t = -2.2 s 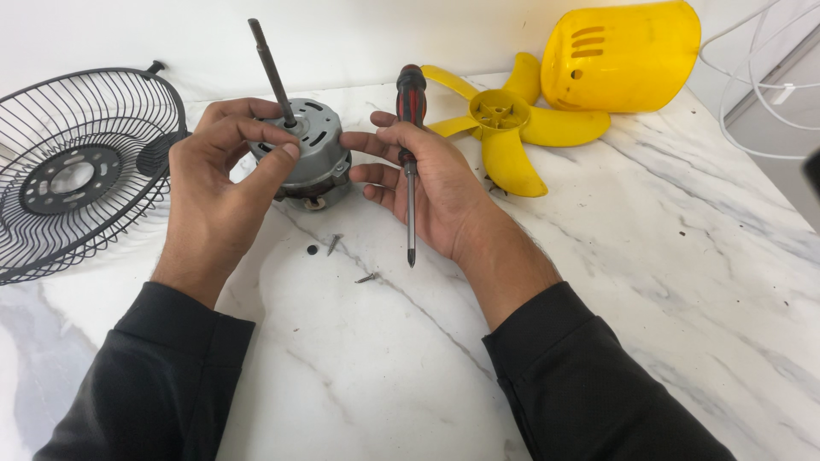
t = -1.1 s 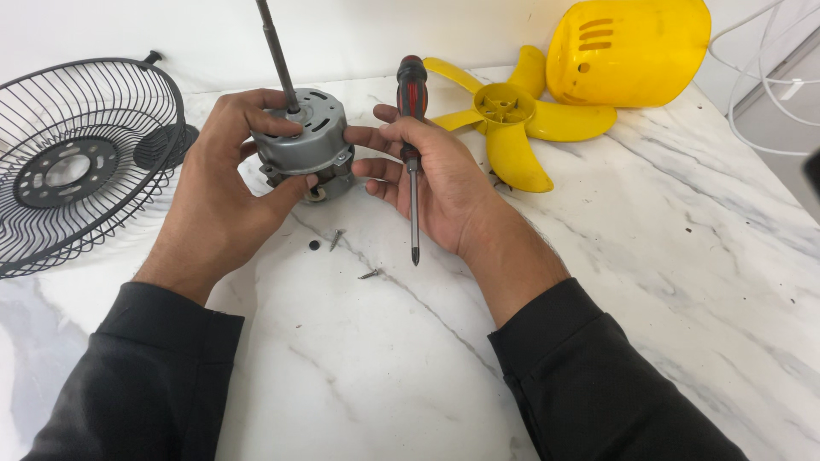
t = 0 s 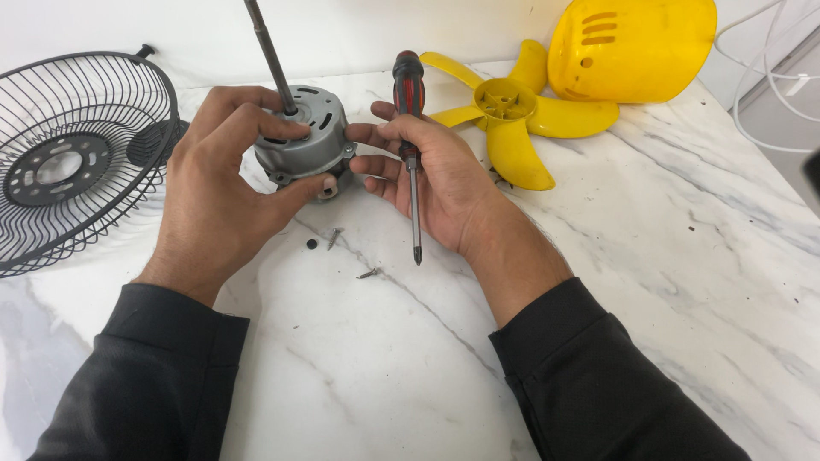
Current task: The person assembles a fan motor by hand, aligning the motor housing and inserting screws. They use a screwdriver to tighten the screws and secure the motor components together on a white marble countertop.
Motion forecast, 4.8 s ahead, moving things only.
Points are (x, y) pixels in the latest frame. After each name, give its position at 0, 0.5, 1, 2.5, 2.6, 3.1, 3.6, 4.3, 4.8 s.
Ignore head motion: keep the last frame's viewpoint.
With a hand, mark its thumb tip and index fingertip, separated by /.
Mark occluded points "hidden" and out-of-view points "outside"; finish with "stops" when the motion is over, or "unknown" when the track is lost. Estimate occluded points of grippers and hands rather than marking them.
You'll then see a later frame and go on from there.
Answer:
left hand: (327, 186)/(298, 139) (323, 157)/(296, 145) (294, 139)/(278, 138) (291, 143)/(283, 144) (294, 142)/(288, 143) (294, 141)/(286, 136) stops

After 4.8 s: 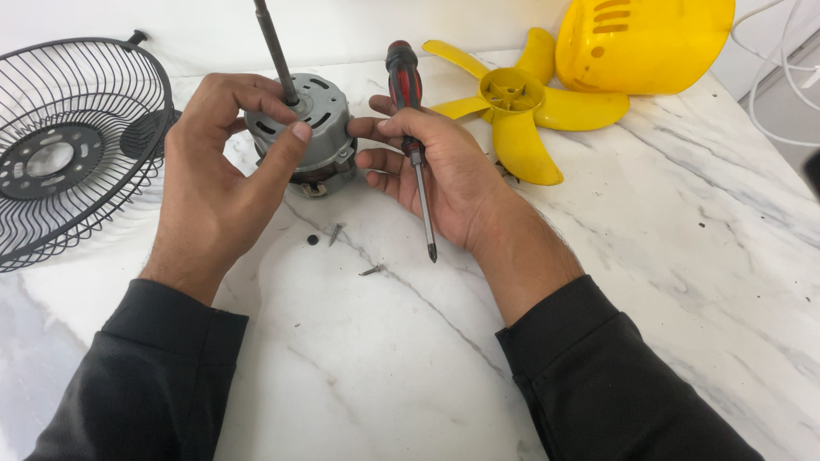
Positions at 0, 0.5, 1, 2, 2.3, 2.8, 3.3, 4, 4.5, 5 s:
left hand: (293, 136)/(280, 128) (274, 140)/(287, 132) (292, 134)/(281, 128) (289, 131)/(290, 125) (295, 129)/(288, 128) (288, 130)/(283, 130) (288, 126)/(286, 123) stops

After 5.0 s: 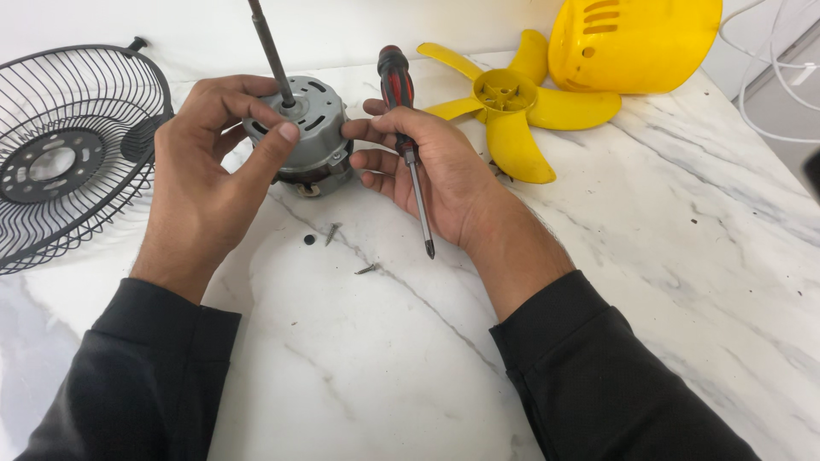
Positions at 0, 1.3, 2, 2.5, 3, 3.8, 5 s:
red and black screwdriver: (406, 142) (405, 143) (405, 144) (406, 146) (405, 146) (406, 139) (428, 127)
left hand: (290, 128)/(278, 129) (275, 129)/(282, 131) (271, 138)/(270, 132) (272, 134)/(284, 132) (261, 138)/(278, 133) (277, 134)/(276, 134) (287, 139)/(283, 133)
right hand: (381, 116)/(368, 107) (379, 119)/(367, 107) (378, 121)/(364, 109) (379, 122)/(364, 110) (379, 121)/(364, 111) (387, 102)/(360, 108) (412, 84)/(353, 89)

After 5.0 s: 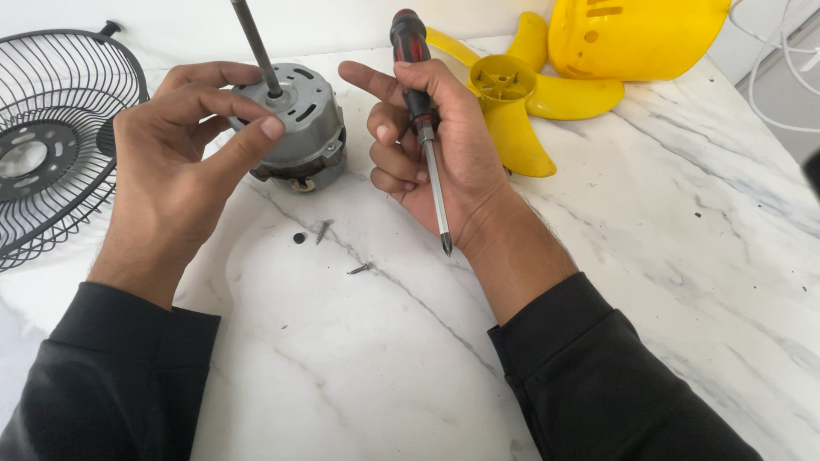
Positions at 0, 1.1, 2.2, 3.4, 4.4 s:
red and black screwdriver: (422, 115) (419, 113) (416, 117) outside outside
left hand: (272, 129)/(267, 122) (271, 121)/(266, 113) (275, 121)/(266, 115) (309, 134)/(288, 108) (302, 115)/(299, 106)
right hand: (404, 69)/(342, 74) (404, 59)/(334, 86) (399, 63)/(334, 88) outside outside

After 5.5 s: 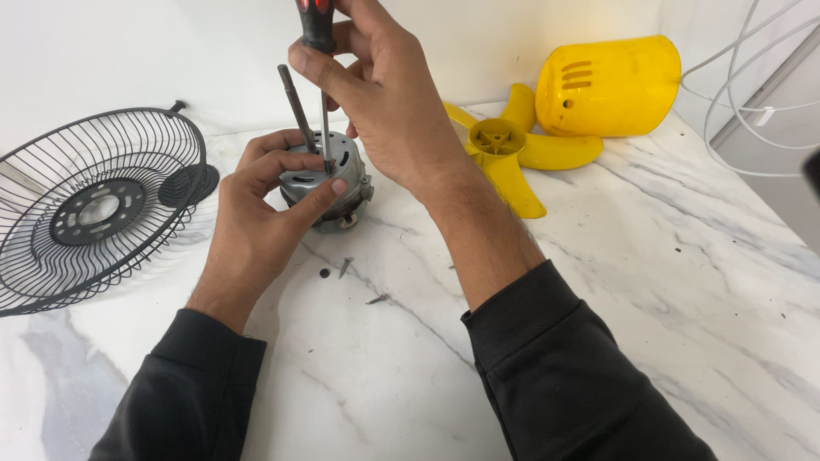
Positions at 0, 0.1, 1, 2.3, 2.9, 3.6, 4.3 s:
red and black screwdriver: (319, 49) (318, 48) (285, 68) (282, 69) (278, 82) (269, 84) (284, 73)
left hand: (341, 187)/(330, 175) (340, 188)/(329, 175) (333, 181)/(332, 175) (344, 171)/(335, 169) (338, 179)/(332, 172) (334, 171)/(329, 168) (336, 171)/(329, 167)
right hand: (293, 63)/(305, 9) (292, 64)/outside (294, 118)/(292, 77) (293, 122)/(295, 94) (285, 139)/(290, 125) (290, 148)/(289, 122) (304, 140)/(300, 117)

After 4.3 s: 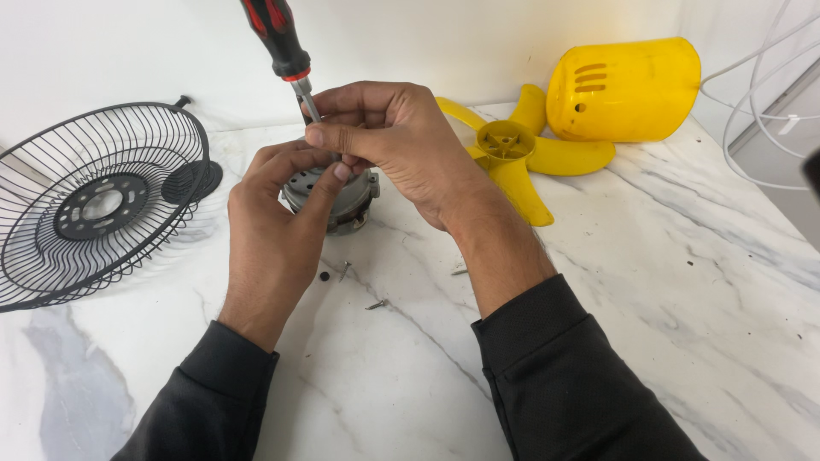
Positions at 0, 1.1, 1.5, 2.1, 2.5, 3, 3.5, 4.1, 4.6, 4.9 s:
red and black screwdriver: (293, 69) (278, 66) (323, 54) (312, 61) (300, 69) (296, 74) (303, 67) (304, 64) (313, 65) (302, 68)

